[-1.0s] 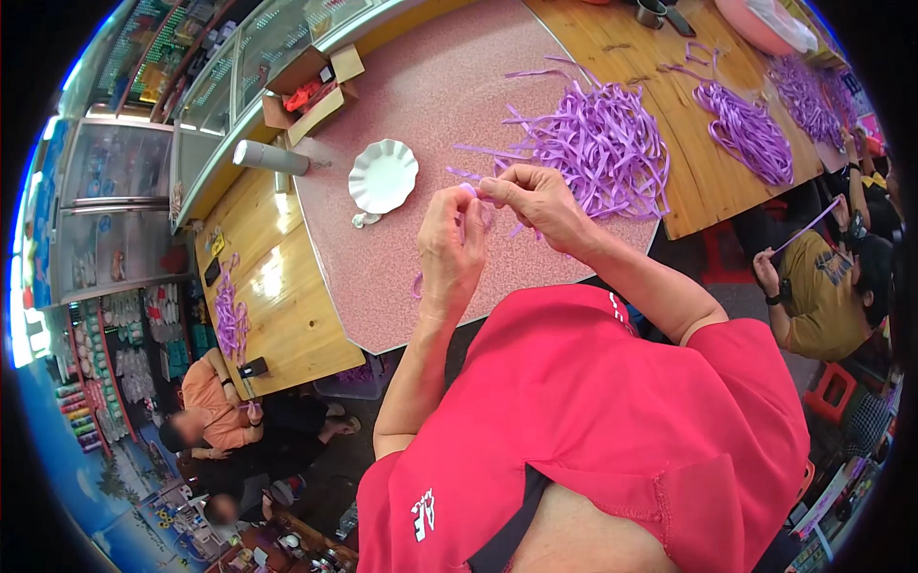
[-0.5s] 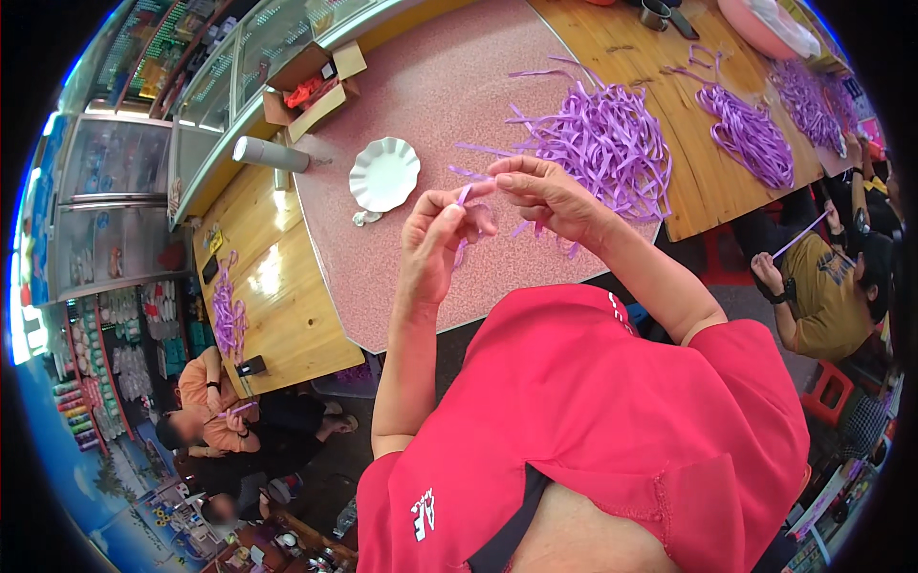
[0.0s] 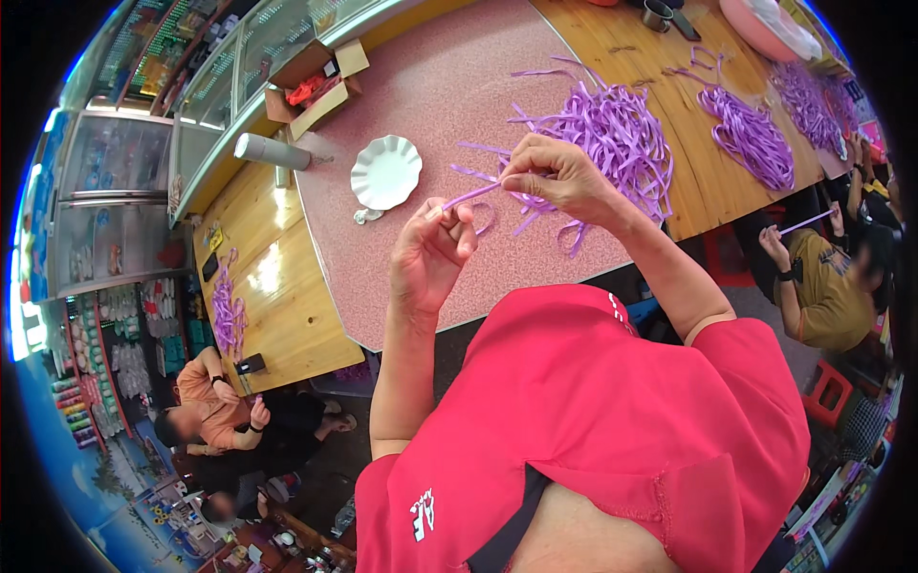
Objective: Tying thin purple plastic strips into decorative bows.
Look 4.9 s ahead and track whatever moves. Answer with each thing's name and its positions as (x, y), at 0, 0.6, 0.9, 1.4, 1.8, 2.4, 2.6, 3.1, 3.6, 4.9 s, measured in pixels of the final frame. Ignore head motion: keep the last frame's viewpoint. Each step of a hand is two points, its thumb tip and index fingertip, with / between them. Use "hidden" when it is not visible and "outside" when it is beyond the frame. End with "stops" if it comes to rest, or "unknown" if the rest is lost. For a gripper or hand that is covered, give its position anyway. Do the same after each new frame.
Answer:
thin purple plastic strip: (472, 195) (487, 198) (495, 204) (485, 195) (480, 215) (483, 204) (487, 203) (488, 196) (494, 187) (502, 194)
left hand: (431, 212)/(443, 216) (483, 213)/(478, 208) (500, 225)/(498, 219) (482, 213)/(475, 209) (467, 195)/(471, 197) (479, 202)/(477, 200) (484, 202)/(486, 204) (480, 198)/(487, 197) (488, 200)/(487, 184) (494, 197)/(493, 198)
right hand: (507, 189)/(504, 180) (500, 198)/(501, 206) (501, 197)/(510, 213) (492, 190)/(483, 190) (493, 212)/(489, 201) (497, 199)/(494, 190) (492, 194)/(490, 195) (498, 183)/(497, 200) (503, 181)/(500, 195) (509, 197)/(508, 194)

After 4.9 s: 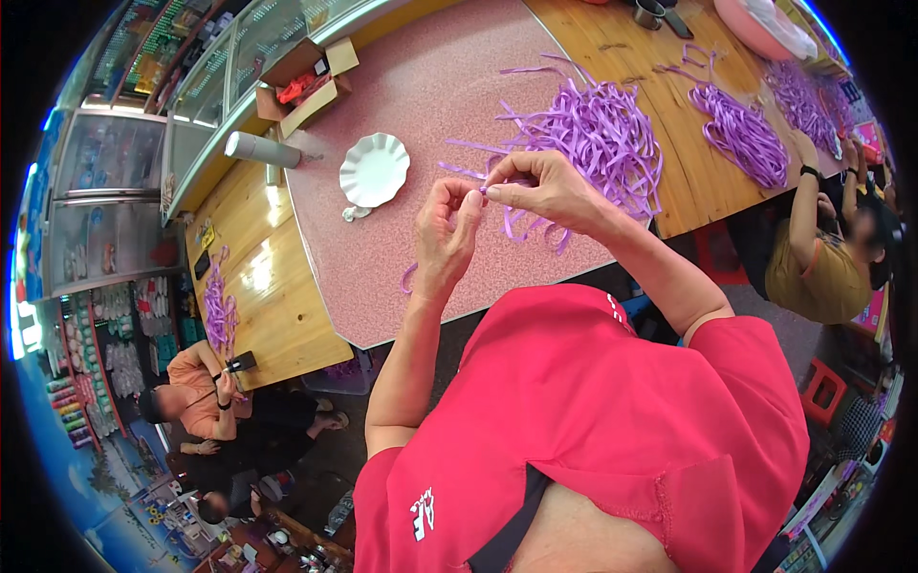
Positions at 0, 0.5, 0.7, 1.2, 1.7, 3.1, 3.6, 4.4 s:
thin purple plastic strip: (485, 191) (487, 185) (485, 185) (485, 183) (488, 186) (471, 224) (441, 244) (448, 236)
left hand: (477, 193)/(476, 194) (483, 189)/(485, 189) (480, 188)/(486, 190) (478, 186)/(484, 187) (478, 186)/(488, 188) (464, 233)/(470, 241) (386, 256)/(394, 267) (429, 260)/(415, 233)
right hand: (491, 193)/(491, 191) (493, 187)/(488, 184) (493, 189)/(489, 185) (494, 188)/(491, 183) (502, 184)/(501, 185) (482, 216)/(486, 220) (516, 228)/(516, 211) (481, 228)/(483, 220)

